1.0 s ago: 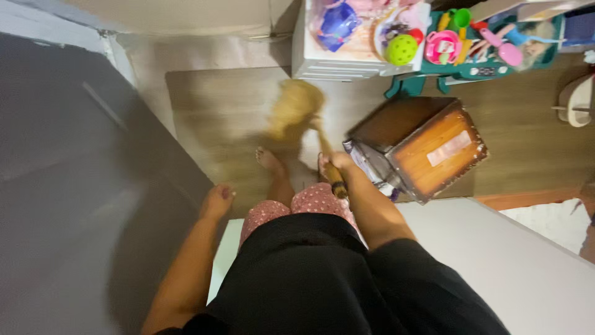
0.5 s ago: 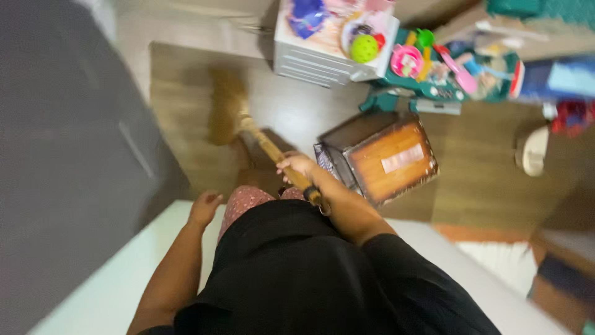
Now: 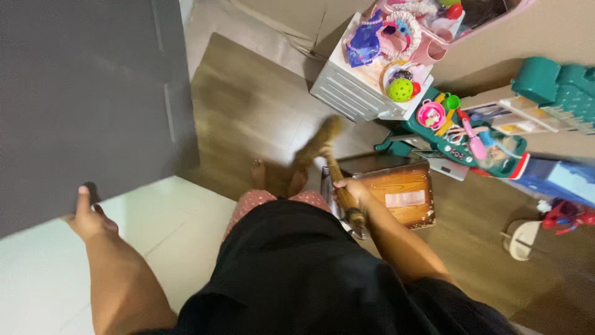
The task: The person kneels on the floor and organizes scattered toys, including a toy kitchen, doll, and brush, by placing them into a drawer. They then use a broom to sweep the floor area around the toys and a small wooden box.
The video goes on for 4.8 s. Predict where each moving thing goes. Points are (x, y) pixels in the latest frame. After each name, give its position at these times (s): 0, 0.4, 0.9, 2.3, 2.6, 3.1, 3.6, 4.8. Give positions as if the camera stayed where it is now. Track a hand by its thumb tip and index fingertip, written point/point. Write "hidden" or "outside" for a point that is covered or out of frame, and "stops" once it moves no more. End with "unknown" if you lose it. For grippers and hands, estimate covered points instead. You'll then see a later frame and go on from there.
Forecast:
straw broom with wooden handle: (328, 156) (295, 170) (317, 172) (300, 159) (307, 206) (375, 281) (400, 269) (386, 283)
gray door: (93, 102) (82, 99) (164, 20) (262, 2) stops
left hand: (95, 190)/(70, 197) (182, 177)/(162, 172) (299, 122)/(254, 97) (273, 155)/(284, 147) (302, 165)/(312, 157) (294, 150)/(299, 137) (326, 182)/(329, 171) (368, 169)/(359, 154)
right hand: (333, 182)/(331, 184) (315, 199)/(319, 186) (335, 213)/(333, 205) (290, 183)/(299, 183) (323, 265)/(320, 254) (407, 327)/(412, 329) (426, 319)/(432, 314) (408, 243)/(407, 247)

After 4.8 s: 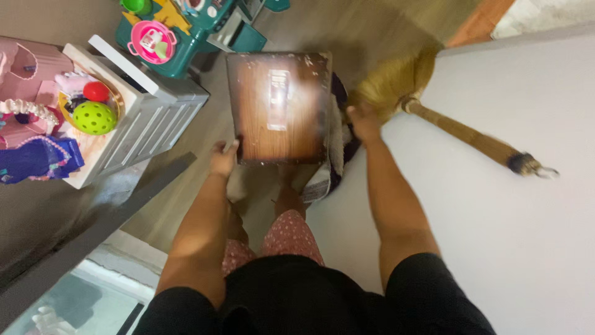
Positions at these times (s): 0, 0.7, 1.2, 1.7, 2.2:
small brown wooden box: (279, 108) (289, 125) (262, 198) (206, 249) (165, 246)
left hand: (237, 142)/(223, 142) (265, 142)/(238, 125) (243, 246)/(221, 220) (200, 285)/(189, 264) (164, 278)/(155, 263)
right hand: (349, 106)/(360, 100) (318, 120)/(330, 109) (293, 194)/(305, 170) (235, 232)/(242, 206) (199, 234)/(207, 206)

